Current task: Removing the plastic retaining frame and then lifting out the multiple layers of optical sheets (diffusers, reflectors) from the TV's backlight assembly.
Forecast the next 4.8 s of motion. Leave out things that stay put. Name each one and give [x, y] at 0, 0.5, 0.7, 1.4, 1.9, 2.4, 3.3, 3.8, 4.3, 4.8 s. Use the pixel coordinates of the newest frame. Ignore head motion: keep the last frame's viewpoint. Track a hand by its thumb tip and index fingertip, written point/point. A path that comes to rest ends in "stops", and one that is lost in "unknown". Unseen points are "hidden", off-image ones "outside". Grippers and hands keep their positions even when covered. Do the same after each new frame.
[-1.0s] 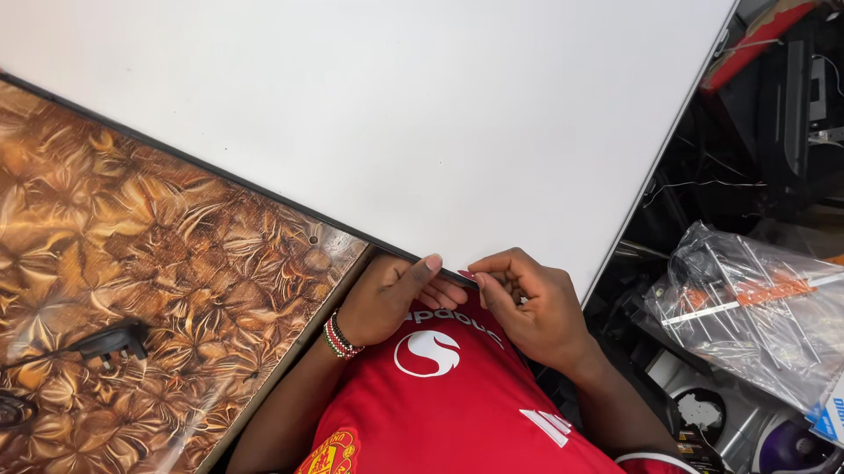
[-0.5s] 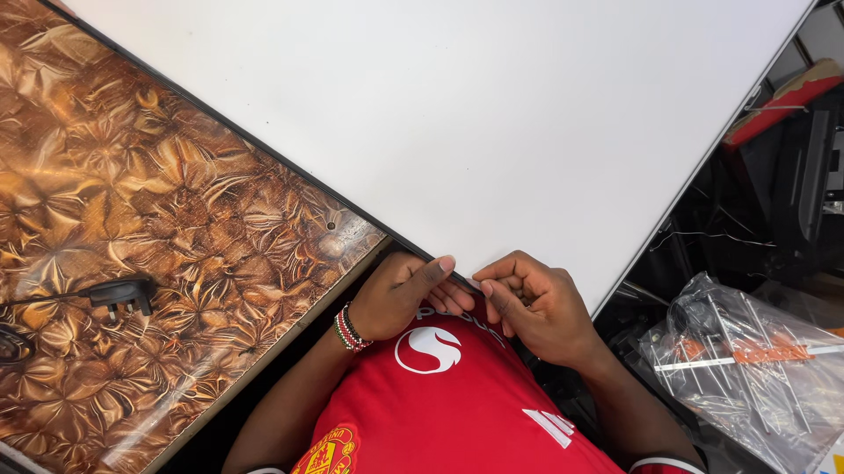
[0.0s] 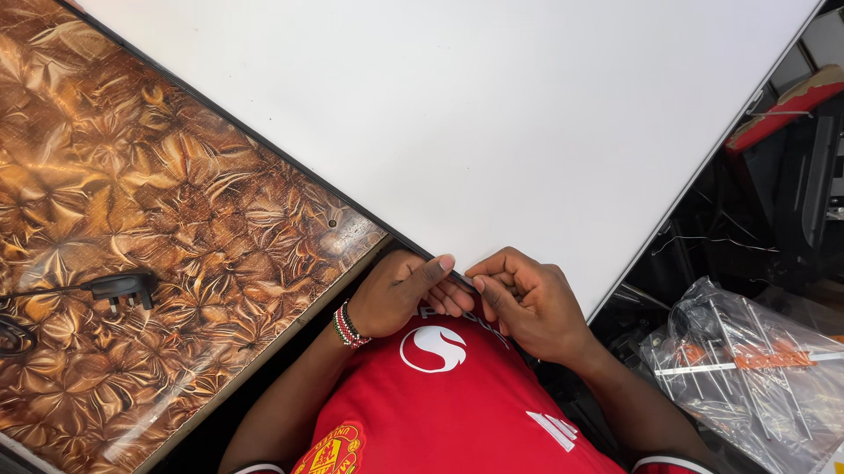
small metal prying blade: [468, 278] [469, 281] hidden hidden hidden [466, 273] [462, 273] [495, 269] [471, 281] [468, 282]
left hand: [453, 266]/[468, 311] [452, 265]/[466, 309] [455, 267]/[471, 312] [471, 303]/[473, 316] [479, 306]/[476, 316] [471, 309]/[464, 306] [453, 272]/[452, 305] [472, 283]/[470, 317] [435, 252]/[454, 302] [436, 250]/[456, 300]
right hand: [482, 288]/[472, 286] [480, 292]/[472, 286] [477, 291]/[468, 293] [480, 286]/[470, 288] [475, 282]/[473, 293] [480, 271]/[473, 281] [477, 282]/[471, 287] [505, 283]/[496, 266] [492, 296]/[484, 288] [489, 297]/[480, 296]

